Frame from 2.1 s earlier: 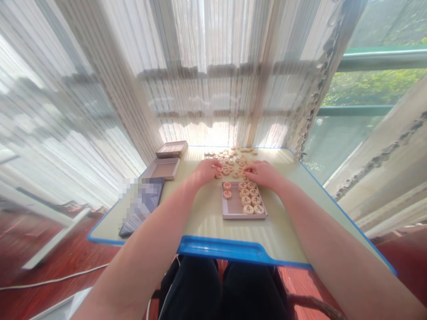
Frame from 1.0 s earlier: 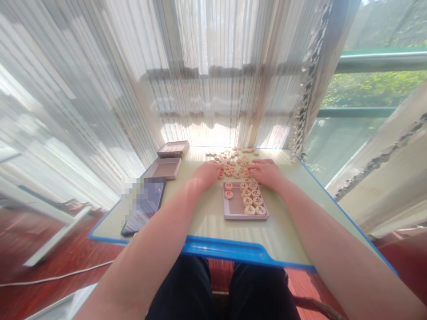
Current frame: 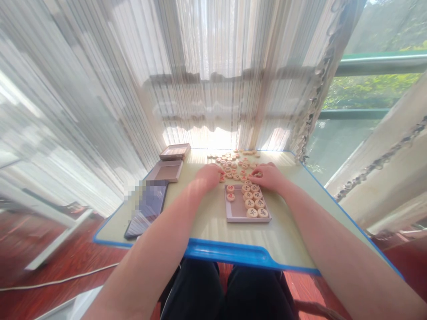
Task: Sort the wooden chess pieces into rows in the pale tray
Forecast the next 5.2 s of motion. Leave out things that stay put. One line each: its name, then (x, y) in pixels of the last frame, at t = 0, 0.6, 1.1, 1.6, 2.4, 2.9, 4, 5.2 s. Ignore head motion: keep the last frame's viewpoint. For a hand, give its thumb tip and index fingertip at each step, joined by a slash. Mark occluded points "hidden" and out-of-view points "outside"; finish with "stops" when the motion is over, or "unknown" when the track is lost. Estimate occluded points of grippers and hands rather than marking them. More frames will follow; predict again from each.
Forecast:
left hand: (216, 177)/(224, 174) (215, 177)/(223, 173) (216, 175)/(224, 175) (216, 174)/(223, 173) (212, 177)/(221, 175) (212, 175)/(220, 161) (210, 175)/(215, 170) (229, 190)/(231, 186)
right hand: (250, 178)/(252, 177) (261, 172)/(258, 171) (261, 184)/(259, 183) (260, 183)/(257, 181) (266, 184)/(260, 178) (261, 182)/(257, 180) (254, 172)/(251, 172) (260, 168)/(254, 168)

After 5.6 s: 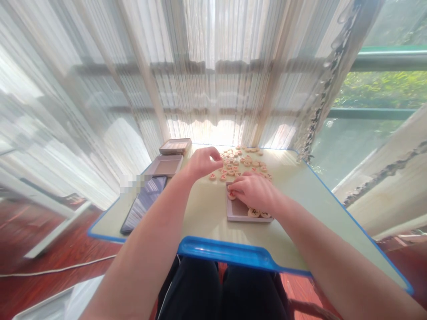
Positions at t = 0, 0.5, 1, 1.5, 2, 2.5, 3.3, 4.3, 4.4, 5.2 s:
round wooden chess piece with red character: (232, 195) (233, 202) (234, 208) (234, 210) (235, 207) (232, 198) stops
left hand: (219, 162)/(219, 161) (218, 163)/(218, 163) (220, 169)/(220, 167) (226, 178)/(228, 176) (229, 192)/(232, 192) (227, 179)/(229, 178) (212, 165)/(212, 164) (208, 166)/(212, 165) stops
right hand: (236, 191)/(231, 194) (237, 196)/(236, 202) (236, 201)/(235, 206) (237, 206)/(235, 208) (237, 208)/(238, 210) (279, 172)/(279, 170) (253, 165)/(251, 166) (249, 162)/(248, 162) (249, 163)/(249, 163) (256, 160)/(254, 159)

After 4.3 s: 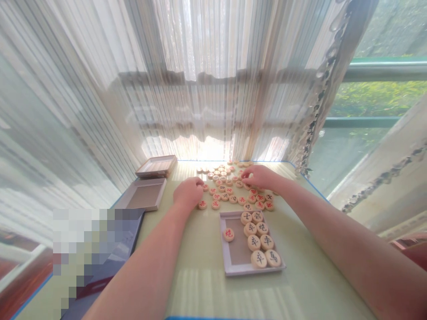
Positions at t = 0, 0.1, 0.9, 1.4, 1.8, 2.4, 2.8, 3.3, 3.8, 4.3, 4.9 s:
right hand: (245, 180)/(243, 179) (244, 181)/(244, 180) (252, 176)/(249, 174) (250, 178)/(252, 182) (256, 172)/(253, 170) (236, 168)/(234, 169) (237, 179)/(231, 177) (229, 177)/(231, 179) (238, 178)/(234, 175) (244, 177)/(236, 171) (253, 179)/(247, 174)

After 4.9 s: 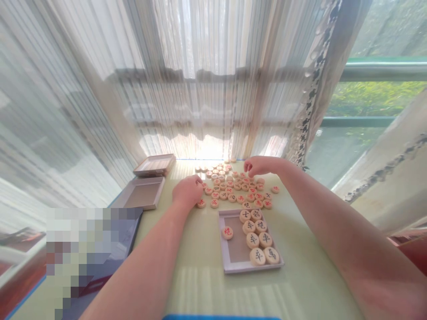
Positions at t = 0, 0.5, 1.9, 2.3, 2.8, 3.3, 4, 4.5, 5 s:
round wooden chess piece with red character: hidden hidden hidden hidden hidden (258, 182) (229, 212) (226, 219) (229, 223)
left hand: (197, 184)/(201, 184) (197, 185)/(201, 184) (197, 184)/(201, 184) (197, 184)/(201, 184) (199, 182)/(201, 183) (203, 184)/(201, 186) (203, 183)/(202, 184) (205, 181)/(204, 179) (206, 181)/(205, 182)
right hand: (252, 178)/(246, 173) (252, 181)/(254, 180) (271, 189)/(272, 183) (264, 185)/(264, 180) (257, 185)/(254, 178) (258, 186)/(261, 181) (230, 212)/(228, 211) (229, 216)/(228, 216) (235, 217)/(234, 220)

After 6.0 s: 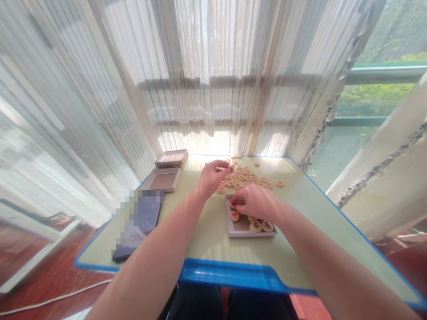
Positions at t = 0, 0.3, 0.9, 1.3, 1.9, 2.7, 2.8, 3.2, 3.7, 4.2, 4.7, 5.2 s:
round wooden chess piece with red character: hidden hidden hidden hidden (238, 186) (241, 184) (241, 189) (232, 197) stops
left hand: (232, 170)/(230, 168) (227, 174)/(227, 169) (229, 175)/(228, 171) (228, 176)/(228, 172) (232, 177)/(229, 172) (231, 180)/(235, 174) (226, 178)/(231, 172) (225, 180)/(230, 175) (223, 181)/(229, 176) (216, 177)/(216, 170) (215, 180)/(219, 180) (218, 179)/(218, 180)
right hand: (238, 205)/(234, 207) (235, 201)/(232, 204) (231, 200)/(230, 203) (232, 199)/(231, 201) (239, 187)/(236, 186) (238, 186)/(234, 179) (237, 191)/(233, 186) (234, 200)/(232, 198) (232, 200)/(231, 198) (232, 197)/(232, 193) (231, 196)/(233, 195) (238, 177)/(236, 176)

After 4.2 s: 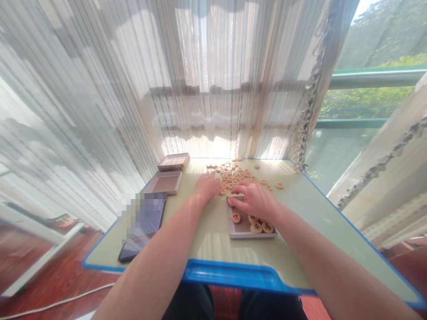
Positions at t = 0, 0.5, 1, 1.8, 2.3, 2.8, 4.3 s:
left hand: (217, 179)/(217, 172) (216, 181)/(220, 182) (219, 180)/(219, 182) (218, 177)/(217, 179) (218, 177)/(219, 174) (218, 175)/(216, 169) (219, 175)/(218, 173)
right hand: (232, 198)/(232, 194) (231, 197)/(233, 196) (239, 178)/(236, 178) (238, 166)/(235, 165) (238, 163)/(237, 160) (238, 163)/(234, 157) (233, 163)/(229, 161)

